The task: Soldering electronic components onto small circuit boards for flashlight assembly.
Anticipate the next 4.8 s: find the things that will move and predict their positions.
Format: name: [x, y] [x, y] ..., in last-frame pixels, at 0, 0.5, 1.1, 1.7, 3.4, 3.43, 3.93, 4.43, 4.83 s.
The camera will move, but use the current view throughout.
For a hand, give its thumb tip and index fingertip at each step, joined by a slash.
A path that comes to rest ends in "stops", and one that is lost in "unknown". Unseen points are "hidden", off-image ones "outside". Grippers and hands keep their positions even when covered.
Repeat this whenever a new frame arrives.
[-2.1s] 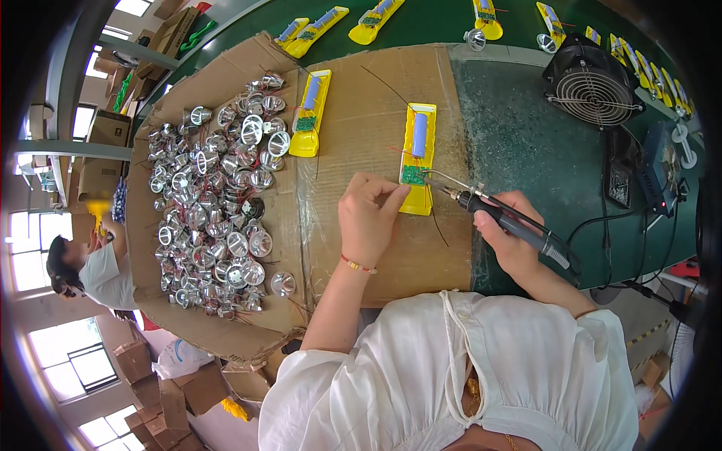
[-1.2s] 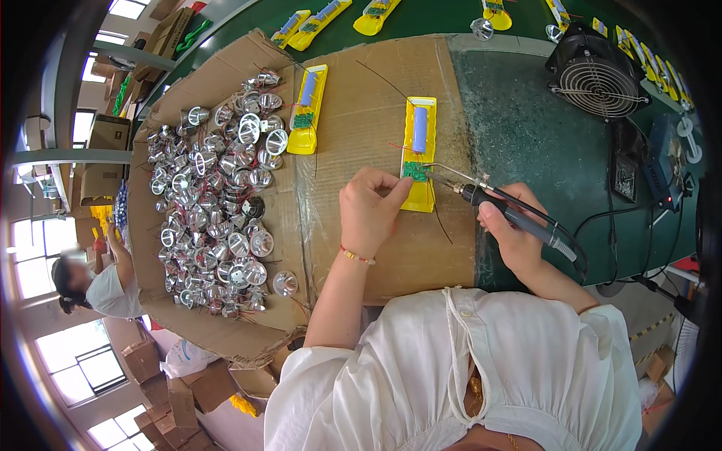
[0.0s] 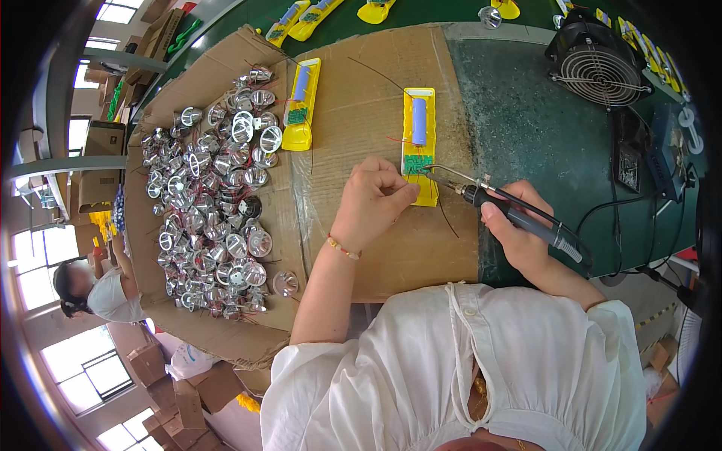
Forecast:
soldering iron with solder feeder: [519, 218] [528, 216] [559, 211] [563, 208] [547, 233] [548, 237] [540, 242] [526, 233] [541, 233]
yellow flashlight housing with battery and board: [420, 147] [420, 147] [449, 56] [475, 6] stops
yellow flashlight housing with battery and board: [377, 8] [377, 8] [377, 8] [396, 40] [428, 168] stops
silver LED reflector with wires: hidden [388, 217] [433, 112] [455, 16] stops
silver LED reflector with wires: hidden hidden hidden hidden [374, 211] [385, 225] [394, 227] [393, 223] [394, 221]
left hand: [413, 190]/[406, 194] [410, 188]/[405, 197] [435, 79]/[420, 84] [409, 60]/[391, 24] [343, 166]/[343, 161] [371, 179]/[369, 173] [411, 212]/[405, 214] [413, 207]/[408, 210] [412, 206]/[407, 209]
right hand: [485, 206]/[495, 201] [495, 206]/[503, 200] [534, 195]/[540, 192] [536, 195]/[541, 190] [517, 225]/[524, 210] [512, 230]/[520, 215] [504, 233]/[510, 221] [489, 223]/[495, 215] [510, 221]/[516, 216]

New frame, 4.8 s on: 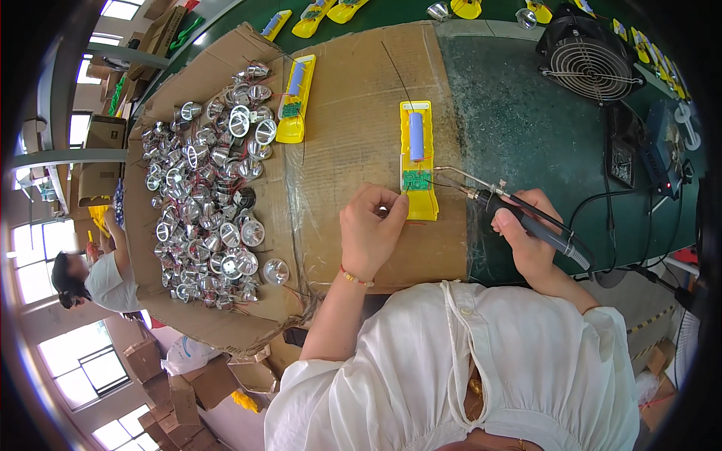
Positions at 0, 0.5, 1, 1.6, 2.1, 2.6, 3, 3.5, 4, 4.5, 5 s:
soldering iron with solder feeder: [530, 224] [535, 230] [521, 231] [535, 227] [558, 210] [551, 211] [552, 198] [558, 195] [558, 209] [549, 221] [524, 225]
yellow flashlight housing with battery and board: [417, 160] [417, 160] [417, 160] [417, 160] [423, 131] outside stops
yellow flashlight housing with battery and board: [347, 8] [347, 8] [347, 8] [347, 8] [347, 8] outside [400, 109] [417, 154] stops
silver LED reflector with wires: [382, 211] [390, 218] [410, 236] [411, 235] [411, 205] [438, 9] stops
silver LED reflector with wires: hidden hidden hidden hidden hidden hidden hidden hidden [344, 209] [286, 223] hidden
left hand: [401, 198]/[397, 201] [405, 224]/[406, 217] [404, 204]/[397, 204] [403, 202]/[398, 204] [404, 173]/[398, 182] [376, 12]/[364, 14] [413, 156]/[401, 162] [244, 158]/[236, 150] [319, 176]/[314, 169] [276, 180]/[285, 178] [411, 194]/[406, 195]
right hand: [499, 212]/[505, 208] [499, 217]/[505, 209] [484, 221]/[491, 210] [502, 215]/[509, 207] [528, 194]/[533, 189] [518, 199]/[526, 194] [530, 187]/[533, 184] [530, 179]/[532, 176] [528, 192]/[531, 186] [513, 209]/[519, 197] [486, 214]/[493, 204]

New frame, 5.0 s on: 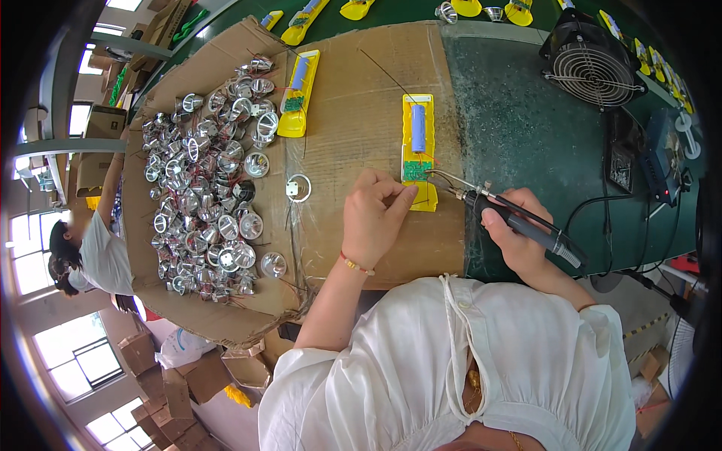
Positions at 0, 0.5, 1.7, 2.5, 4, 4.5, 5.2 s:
soldering iron with solder feeder: [522, 225] [533, 225] [522, 218] [548, 205] [562, 209] [519, 220] [533, 218]
yellow flashlight housing with battery and board: [419, 152] [419, 152] [419, 152] [427, 33] outside stops
silver LED reflector with wires: hidden hidden [398, 226] [429, 80] [472, 9] stops
silver LED reflector with wires: [298, 188] [298, 188] [298, 188] hidden [343, 207] [384, 202] [385, 197]
left hand: [411, 191]/[405, 192] [411, 190]/[405, 191] [409, 184]/[401, 194] [408, 54]/[401, 65] [345, 185]/[342, 180] [406, 187]/[401, 187] [409, 182]/[404, 182]
right hand: [484, 213]/[492, 203] [499, 210]/[505, 205] [486, 204]/[494, 198] [516, 188]/[523, 186] [533, 183]/[534, 180] [482, 206]/[491, 200] [500, 203]/[505, 198]

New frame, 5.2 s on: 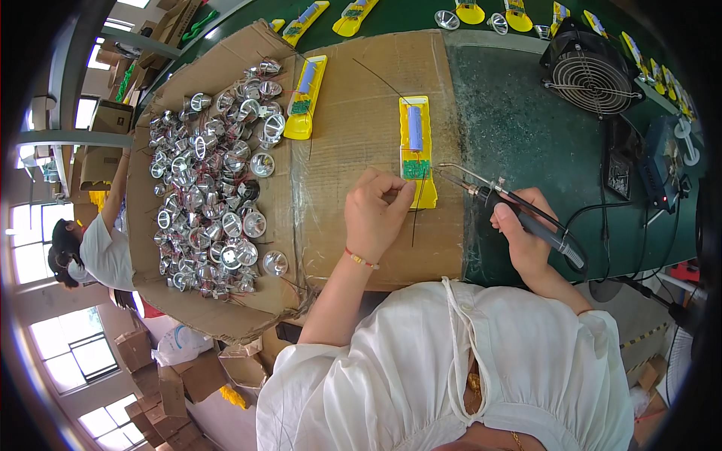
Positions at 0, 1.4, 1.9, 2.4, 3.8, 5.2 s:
soldering iron with solder feeder: [530, 222] [534, 215] [550, 209] [551, 209] [514, 238] [514, 236]
yellow flashlight housing with battery and board: [416, 152] [416, 152] [421, 123] [444, 9] stops
yellow flashlight housing with battery and board: [305, 98] [305, 98] [305, 98] [313, 101] [414, 176] [414, 176]
silver LED reflector with wires: [387, 200] hidden [439, 195] [425, 25] stops
silver LED reflector with wires: [273, 127] [273, 127] [273, 127] hidden hidden [401, 248]
left hand: [410, 186]/[406, 186] [405, 185]/[397, 190] [402, 162]/[397, 167] [328, 81]/[313, 61] [402, 209]/[399, 209] [405, 211]/[401, 215]
right hand: [498, 207]/[504, 203] [499, 197]/[504, 195] [521, 192]/[525, 192] [519, 189]/[523, 188] [476, 229]/[485, 221] [479, 224]/[487, 220]

